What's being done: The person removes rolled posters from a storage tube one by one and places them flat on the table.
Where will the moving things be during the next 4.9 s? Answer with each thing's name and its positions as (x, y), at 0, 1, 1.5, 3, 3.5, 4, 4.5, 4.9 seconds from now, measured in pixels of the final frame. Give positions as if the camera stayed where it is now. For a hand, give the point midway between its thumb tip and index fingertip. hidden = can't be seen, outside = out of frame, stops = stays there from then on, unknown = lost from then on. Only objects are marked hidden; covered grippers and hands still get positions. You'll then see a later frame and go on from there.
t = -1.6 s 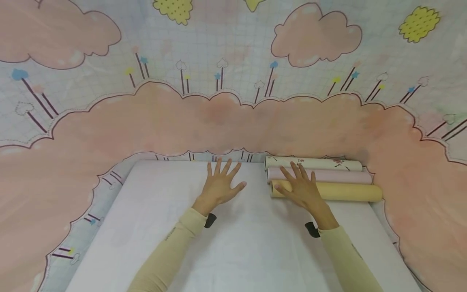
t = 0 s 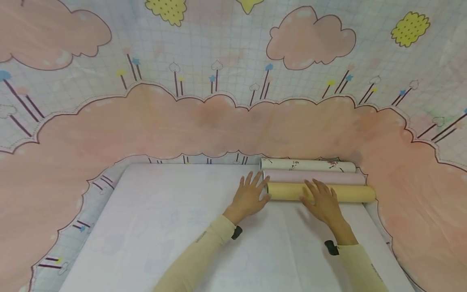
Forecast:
yellow storage tube: (322, 193) (322, 193) (322, 194) (326, 203) (322, 201) (310, 207) (299, 208) (289, 207)
left hand: (265, 185) (278, 196) (279, 196) (286, 200) (278, 200) (267, 204) (255, 206) (244, 207)
right hand: (298, 189) (303, 193) (305, 195) (307, 202) (300, 201) (290, 206) (278, 208) (267, 207)

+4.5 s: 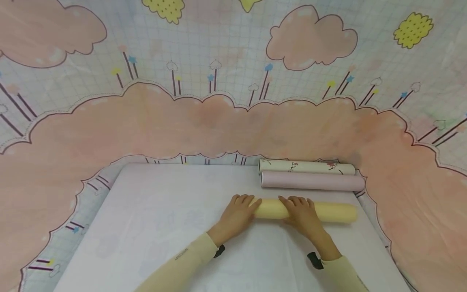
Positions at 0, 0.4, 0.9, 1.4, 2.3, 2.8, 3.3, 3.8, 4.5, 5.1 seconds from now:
yellow storage tube: (298, 210) (288, 209) (276, 209) (271, 210) stops
left hand: (253, 208) (242, 208) (233, 209) (229, 209) (201, 199) (203, 204) (207, 206) (207, 206) (199, 208) (191, 208)
right hand: (276, 210) (266, 209) (256, 209) (251, 209) (235, 207) stops

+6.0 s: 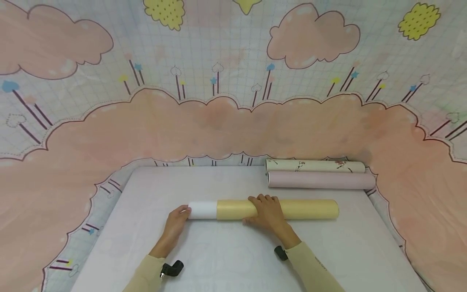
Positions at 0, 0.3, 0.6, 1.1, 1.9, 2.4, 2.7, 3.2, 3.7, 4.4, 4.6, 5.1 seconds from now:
yellow storage tube: (278, 209) (278, 210) (278, 211) (281, 212) (293, 211) (302, 210) (305, 210) (315, 211) (323, 205) (329, 197) (328, 196) (327, 194)
left hand: (186, 208) (182, 208) (177, 209) (171, 208) (166, 205) (165, 201) (164, 200) (156, 200) (150, 202) (148, 200) (147, 200) (150, 195)
right hand: (241, 209) (243, 210) (244, 211) (247, 211) (258, 209) (266, 207) (271, 207) (281, 205) (291, 200) (300, 196) (299, 195) (293, 194)

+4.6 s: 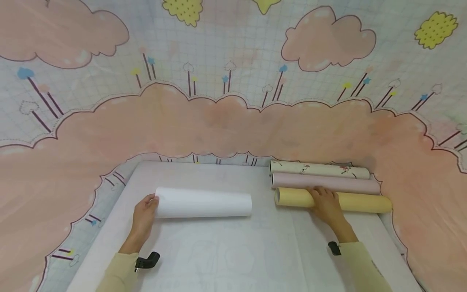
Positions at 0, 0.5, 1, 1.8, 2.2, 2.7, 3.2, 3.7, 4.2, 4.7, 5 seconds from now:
World Champions poster with white back: (204, 203) (207, 201) (209, 189) (226, 197) (235, 201) (234, 187) (237, 173) (235, 178) (227, 185) (233, 195) (238, 197)
left hand: (152, 195) (156, 191) (163, 178) (182, 177) (191, 176) (186, 167) (217, 184) (219, 183) (214, 184) (217, 189) (220, 191)
right hand: (303, 198) (297, 196) (279, 202) (262, 202) (255, 205) (254, 201) (252, 193) (237, 206) (226, 219) (249, 197) (252, 198)

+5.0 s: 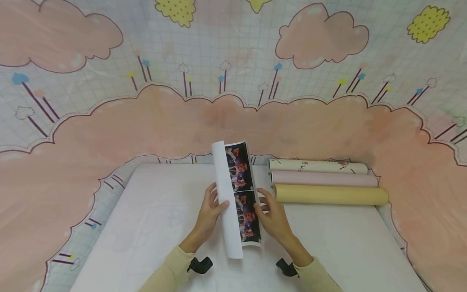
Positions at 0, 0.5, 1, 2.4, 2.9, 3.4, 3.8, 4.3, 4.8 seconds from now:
World Champions poster with white back: (236, 196) (240, 198) (239, 200) (243, 207) (241, 201) (220, 181) (228, 182) (241, 193) (239, 209)
left hand: (218, 191) (217, 193) (204, 193) (207, 200) (204, 197) (188, 193) (198, 195) (180, 187) (194, 200)
right hand: (250, 197) (256, 198) (262, 199) (269, 199) (275, 193) (269, 199) (265, 199) (279, 200) (282, 203)

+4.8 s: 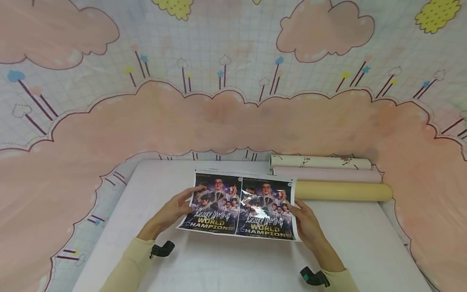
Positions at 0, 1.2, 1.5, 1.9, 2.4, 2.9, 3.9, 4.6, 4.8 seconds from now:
World Champions poster with white back: (240, 206) (261, 210) (274, 213) (294, 217) (316, 222) (331, 226) (340, 221) stops
left hand: (195, 198) (212, 206) (225, 209) (247, 212) (270, 220) (286, 223) (294, 219) (274, 215) (269, 207)
right hand: (283, 200) (296, 210) (308, 212) (326, 216) (345, 218) (358, 221) (368, 218) (348, 197) (340, 190)

